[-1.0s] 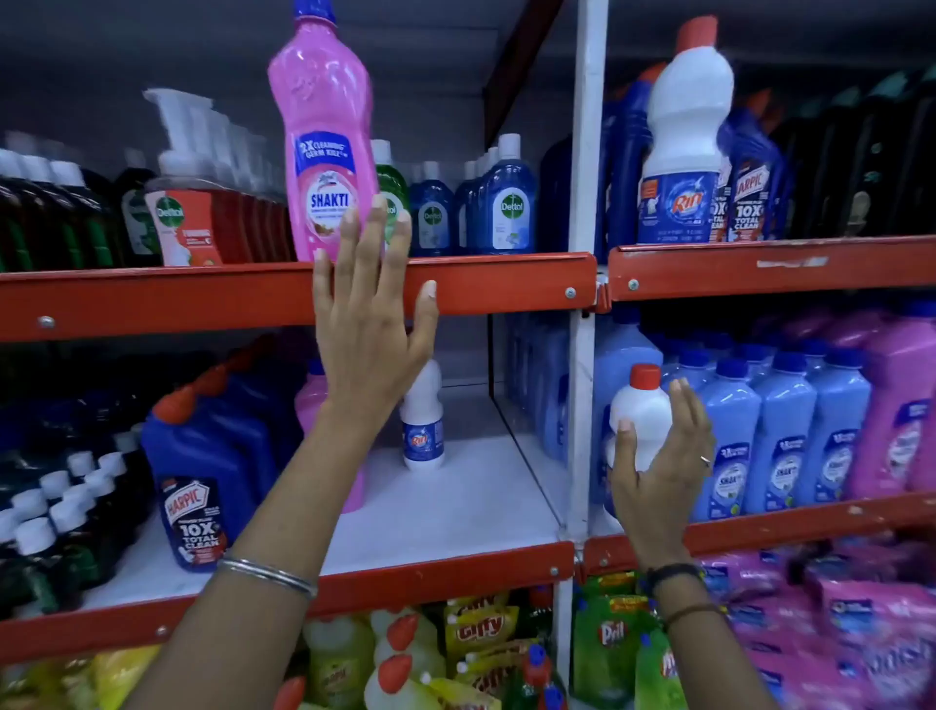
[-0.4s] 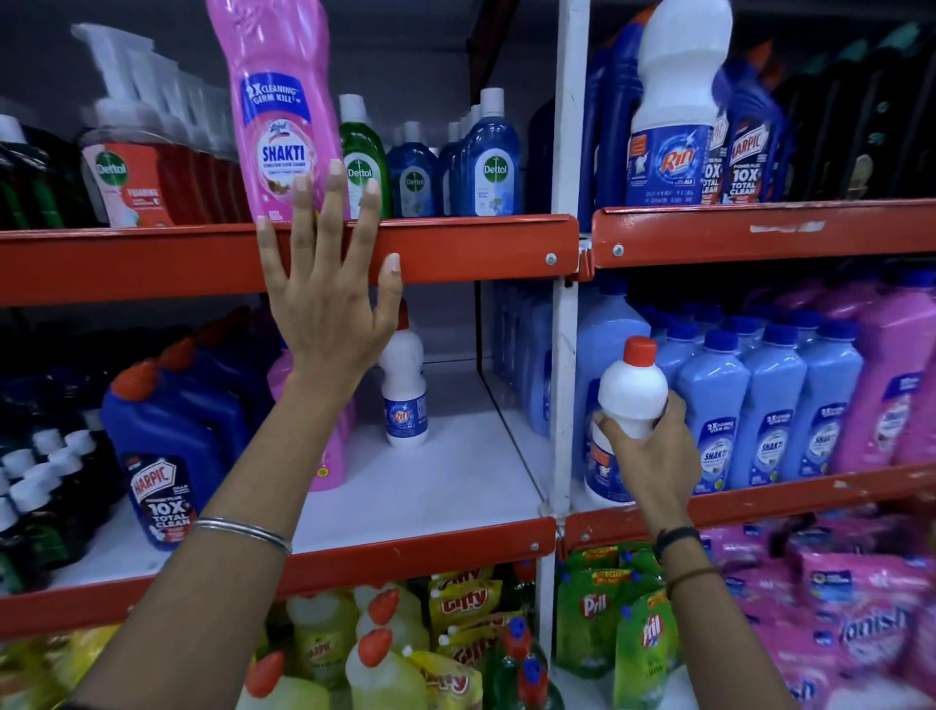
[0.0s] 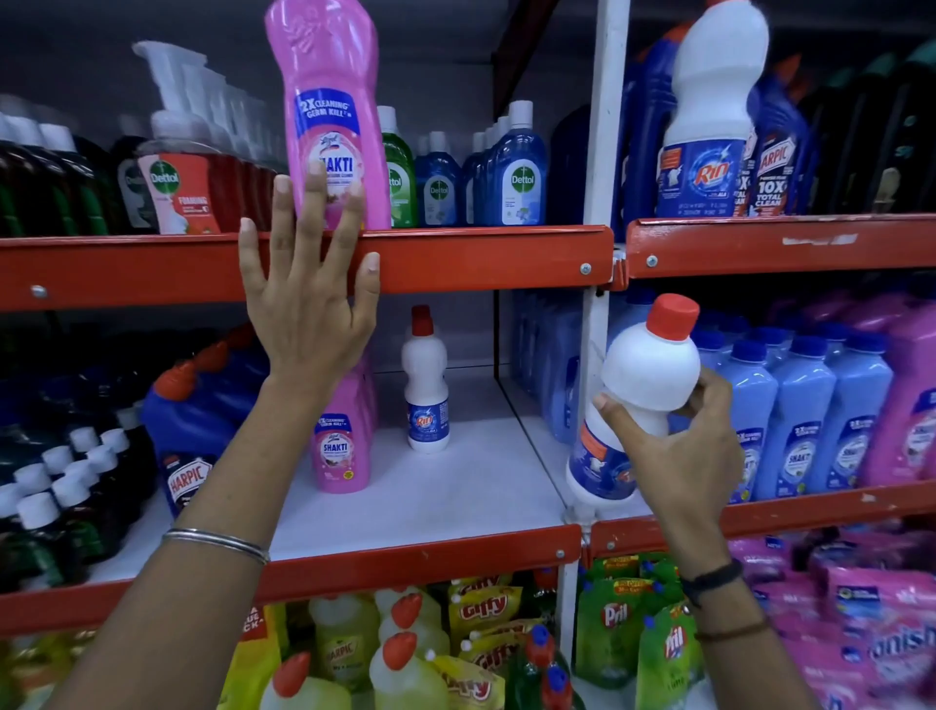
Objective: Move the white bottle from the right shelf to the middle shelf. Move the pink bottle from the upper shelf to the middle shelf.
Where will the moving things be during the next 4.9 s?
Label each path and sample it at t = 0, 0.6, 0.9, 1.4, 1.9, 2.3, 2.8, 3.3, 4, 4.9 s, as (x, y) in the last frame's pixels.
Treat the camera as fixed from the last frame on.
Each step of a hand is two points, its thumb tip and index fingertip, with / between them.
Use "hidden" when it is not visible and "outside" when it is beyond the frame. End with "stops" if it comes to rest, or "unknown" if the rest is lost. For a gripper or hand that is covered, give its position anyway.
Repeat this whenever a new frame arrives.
white Rin bottle with red cap: (632, 404) (438, 412) (425, 406) (416, 404) stops
white Rin bottle with red cap: (709, 110) (709, 110) (709, 110) (709, 110) (709, 110) (709, 108) (766, 17) (516, 375) (423, 439) (417, 439)
left hand: (364, 249)/(344, 181) (353, 251)/(339, 192) (353, 253)/(341, 193) (351, 252)/(338, 191) (349, 254)/(334, 192) (349, 255)/(333, 194) (352, 259)/(333, 195) (349, 258)/(334, 193) (350, 258)/(338, 196) (207, 257)/(184, 192)
right hand: (601, 400)/(679, 370) (406, 408)/(461, 383) (393, 400)/(448, 386) (415, 371)/(482, 356) (684, 102)/(755, 79) (672, 98)/(762, 83) outside (480, 362)/(552, 328) (385, 434)/(451, 407) (253, 123)/(387, 66)

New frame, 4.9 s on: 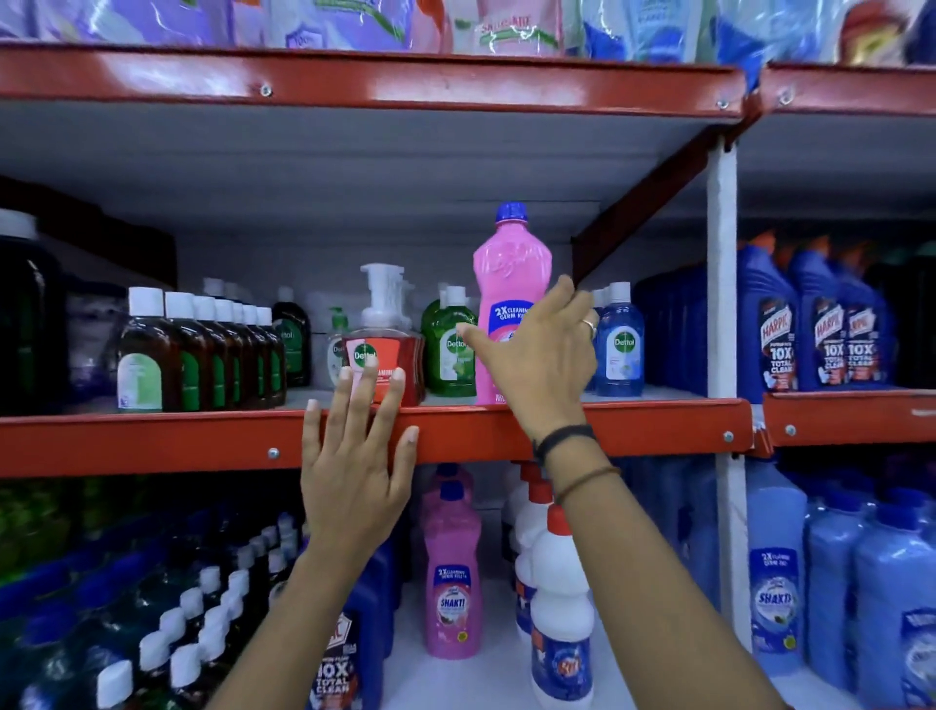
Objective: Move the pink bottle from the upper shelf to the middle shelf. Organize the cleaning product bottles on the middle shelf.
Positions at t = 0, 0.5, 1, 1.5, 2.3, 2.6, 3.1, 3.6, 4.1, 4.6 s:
pink Shakti bottle with blue cap: (512, 305) (599, 267) (502, 537) (456, 601) stops
left hand: (408, 425)/(392, 372) (409, 425)/(388, 366) (403, 428)/(394, 373) (402, 427)/(395, 375) (475, 573)/(473, 516) (517, 623)/(538, 599) (503, 609)/(529, 591) (508, 611)/(528, 593) (510, 608)/(528, 593) (415, 616)/(416, 581)
right hand: (460, 324)/(560, 283) (525, 287)/(612, 272) (442, 565)/(528, 535) (415, 613)/(485, 595) (542, 644)/(556, 628) (642, 611)/(587, 612) (656, 597)/(579, 609) (659, 599)/(580, 609) (652, 598)/(581, 607) (516, 652)/(501, 610)

